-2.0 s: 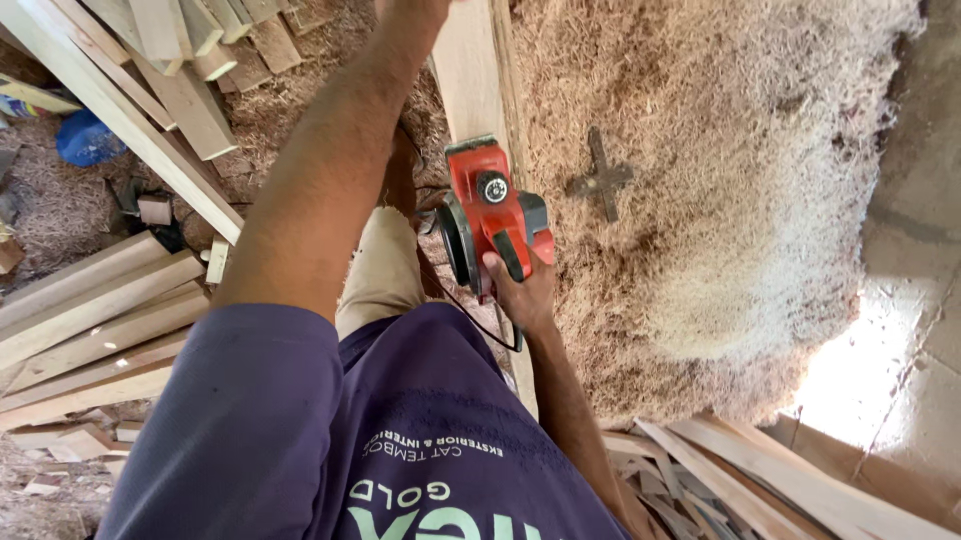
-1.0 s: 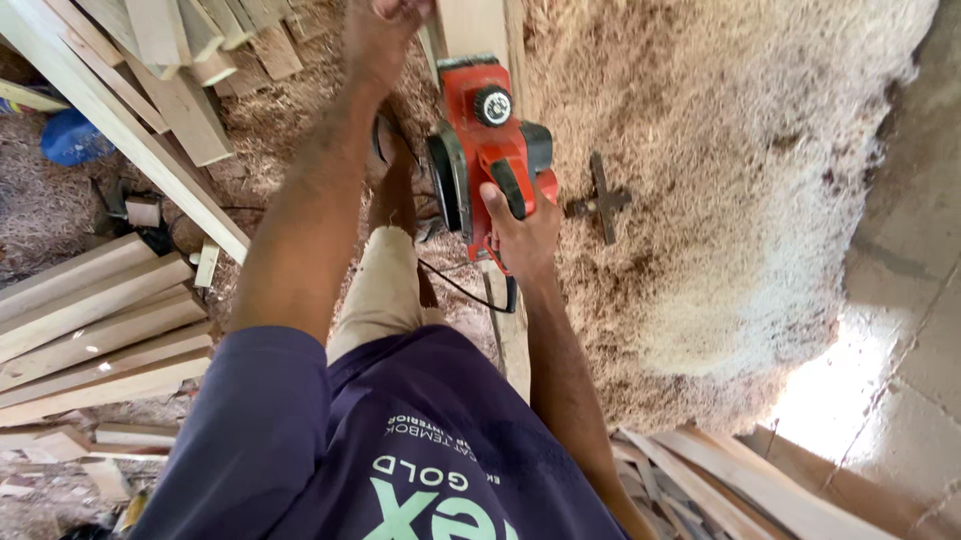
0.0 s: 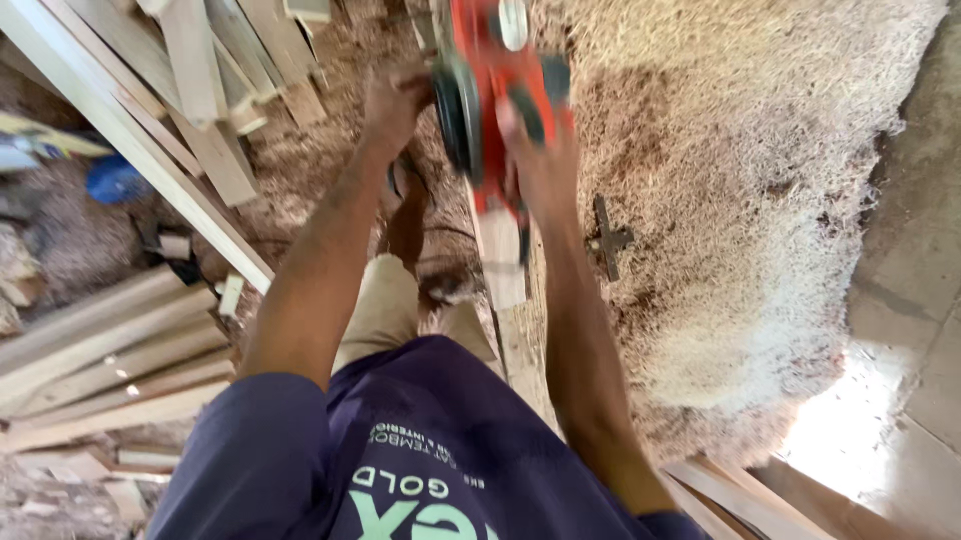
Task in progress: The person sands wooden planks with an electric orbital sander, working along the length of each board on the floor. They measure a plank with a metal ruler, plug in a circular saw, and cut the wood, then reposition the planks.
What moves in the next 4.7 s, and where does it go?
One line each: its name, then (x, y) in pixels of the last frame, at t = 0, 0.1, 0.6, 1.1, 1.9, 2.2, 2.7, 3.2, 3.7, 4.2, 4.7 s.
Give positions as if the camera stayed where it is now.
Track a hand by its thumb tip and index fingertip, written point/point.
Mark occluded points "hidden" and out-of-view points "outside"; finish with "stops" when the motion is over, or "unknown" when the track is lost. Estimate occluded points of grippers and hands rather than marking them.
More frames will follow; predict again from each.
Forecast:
red electric planer: (499, 98) (512, 174) (509, 294) (499, 201) (483, 58) (533, 215) (532, 348) (529, 341) (533, 327) stops
short pale wooden plank: (486, 195) (487, 196) (476, 182) (468, 169) (477, 202) (474, 157) (481, 183) (478, 226) (476, 486) outside (431, 470)
left hand: (432, 89)/(445, 67) (443, 89)/(450, 68) (427, 75)/(431, 60) (423, 89)/(425, 83) (411, 101)/(428, 89) (419, 141)/(418, 140) (501, 231)/(464, 209) (499, 266)/(466, 221) (489, 455)/(472, 457) (446, 524)/(458, 498) (356, 428)/(422, 381)
right hand: (509, 125)/(514, 126) (526, 205)/(529, 191) (518, 336)/(518, 325) (496, 235)/(497, 235) (478, 74)/(483, 73) (531, 243)/(530, 232) (530, 378)/(535, 363) (527, 360)/(528, 349) (535, 336)/(536, 351) stops

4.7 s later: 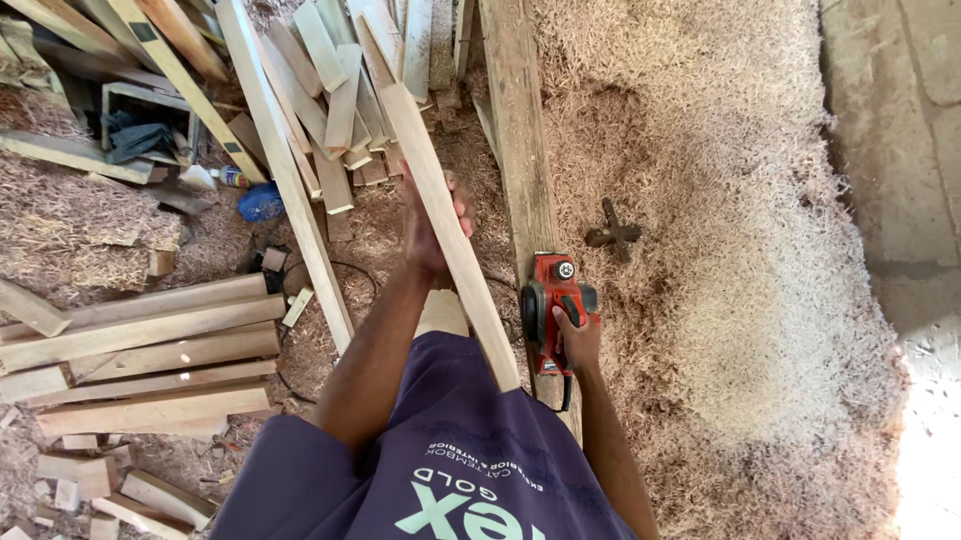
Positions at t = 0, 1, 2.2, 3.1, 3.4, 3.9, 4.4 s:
red electric planer: (557, 307) (556, 314) (583, 318) (569, 325) (574, 292) (525, 287) (372, 352)
short pale wooden plank: (447, 233) (490, 243) (528, 166) (532, 157) (523, 145) stops
left hand: (403, 179)/(451, 191) (461, 188)/(496, 202) (525, 182)/(533, 195) (514, 190)/(494, 175) (384, 277)/(379, 272) (391, 506)/(393, 510) (402, 486)/(391, 503)
right hand: (555, 310)/(559, 323) (562, 317)/(588, 314) (565, 275)/(543, 266) (573, 327)/(599, 340) (578, 289)/(612, 287) (506, 289)/(513, 280) (341, 366)/(352, 361)

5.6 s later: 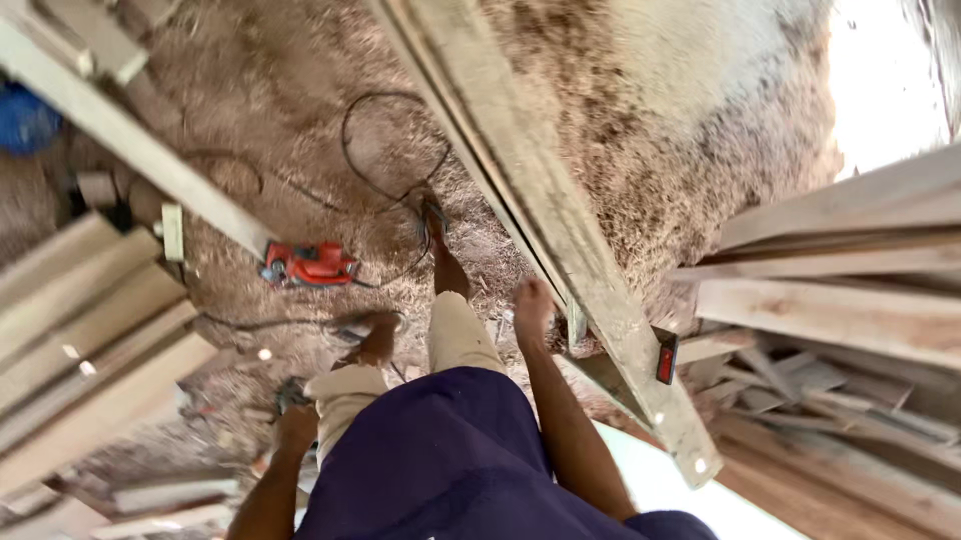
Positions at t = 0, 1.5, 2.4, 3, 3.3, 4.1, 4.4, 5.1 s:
metal try square with red handle: (664, 354) outside outside outside outside outside outside outside
left hand: (309, 386)/(306, 400) (366, 0)/(366, 1) outside outside outside outside outside outside
right hand: (521, 280)/(521, 275) outside outside outside outside outside outside outside

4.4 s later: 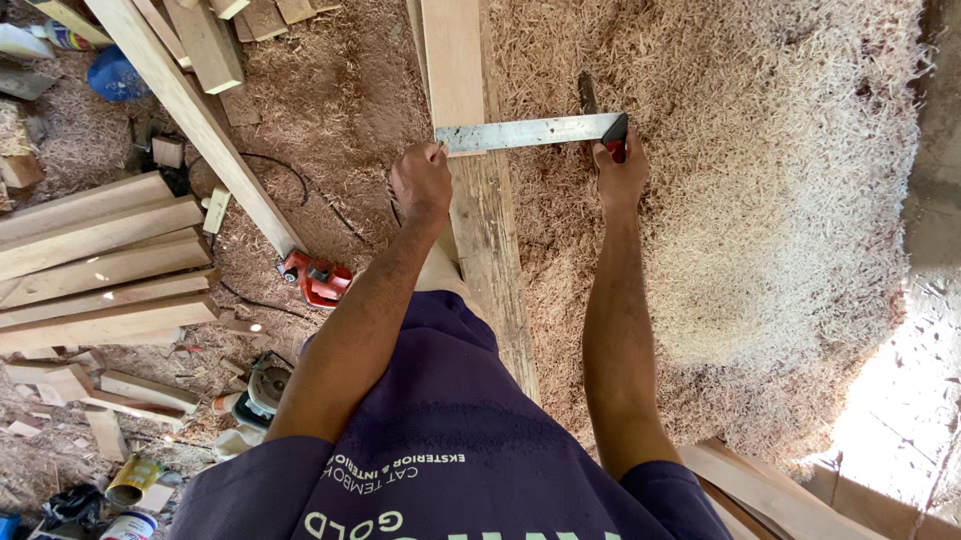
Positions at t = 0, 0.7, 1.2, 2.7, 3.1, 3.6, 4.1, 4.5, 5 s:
metal try square with red handle: (538, 132) (545, 128) (557, 161) (274, 317) stops
teal circular saw: (263, 393) (263, 393) (263, 393) (247, 384) (236, 414) (166, 490) (392, 370) (500, 285) (502, 255)
left hand: (444, 144)/(439, 144) (445, 142)/(448, 147) (427, 190)/(424, 193) (267, 390)/(251, 398) (245, 406)/(242, 403) (230, 475)/(213, 465) (406, 404)/(396, 369) (459, 330)/(467, 324) (519, 308)/(501, 256)
right hand: (592, 132)/(612, 108) (593, 132)/(611, 110) (595, 184)/(606, 169) (360, 440)/(371, 429) (316, 447)/(327, 433) (179, 508)/(218, 482) (388, 349)/(411, 329) (494, 253)/(497, 251) (553, 297)/(543, 302)

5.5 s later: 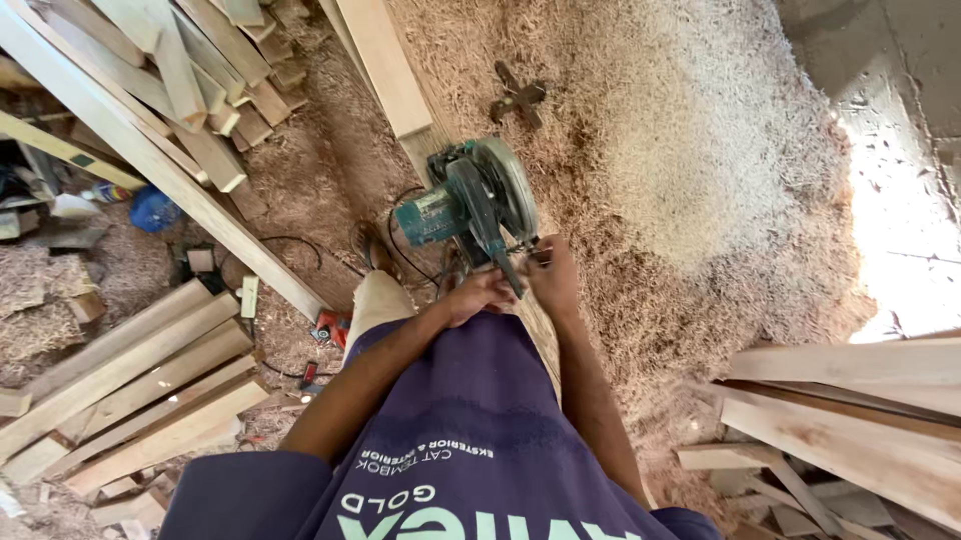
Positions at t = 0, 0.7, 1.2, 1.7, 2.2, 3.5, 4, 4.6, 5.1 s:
teal circular saw: (468, 202) (468, 202) (468, 202) (468, 202) (468, 202) (468, 202) (480, 161) (492, 166) (482, 184)
left hand: (511, 290)/(518, 270) (444, 267)/(460, 285) (360, 162)/(357, 157) (387, 216)/(400, 211) (458, 359)/(463, 369) (319, 444)/(323, 428) unknown
right hand: (528, 247)/(539, 245) (449, 356)/(444, 334) (559, 459)/(553, 457) (726, 440)/(728, 433) (802, 391)/(797, 378) (467, 201)/(470, 183) (488, 172)/(517, 127) (499, 162)/(505, 132) (345, 299)/(357, 289)

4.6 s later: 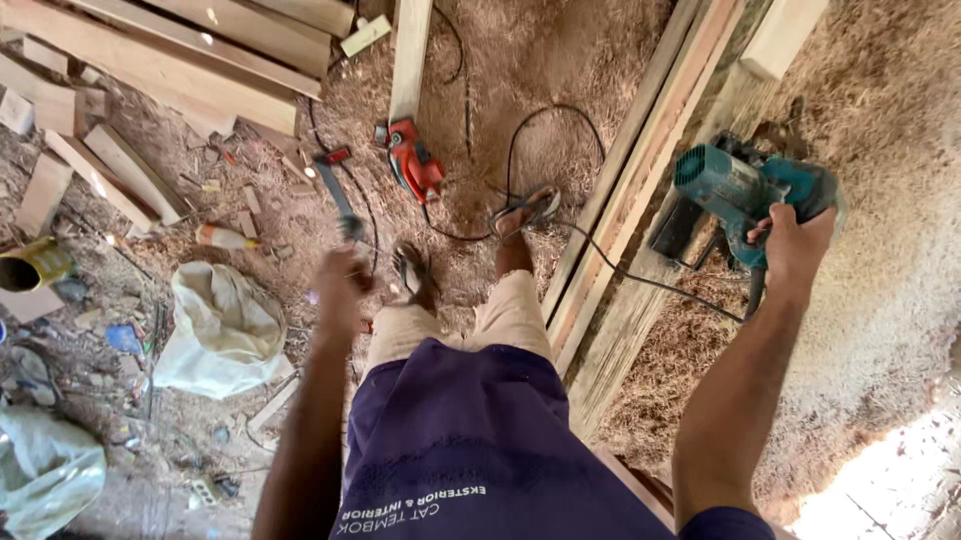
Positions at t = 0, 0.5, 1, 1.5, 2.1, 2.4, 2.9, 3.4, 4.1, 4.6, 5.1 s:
cream power strip: (365, 36) (365, 36) (365, 36) (368, 64) (373, 118) (365, 109) (346, 73) outside stops
left hand: (349, 254)/(358, 253) (556, 190)/(551, 167) (407, 82)/(410, 83) (376, 35)/(380, 53) (384, 112)/(375, 111) (379, 105)/(366, 98) (358, 46)/(350, 49) outside (352, 23)/(352, 41) outside outside
right hand: (779, 204)/(811, 189) (548, 167)/(552, 168) (523, 149)/(527, 163) (479, 173)/(480, 175) (386, 80)/(391, 93) (362, 82)/(372, 86) (367, 39)/(376, 16) (737, 241)/(776, 239) (773, 170)/(813, 157) (480, 95)/(493, 103) (454, 65)/(460, 75)

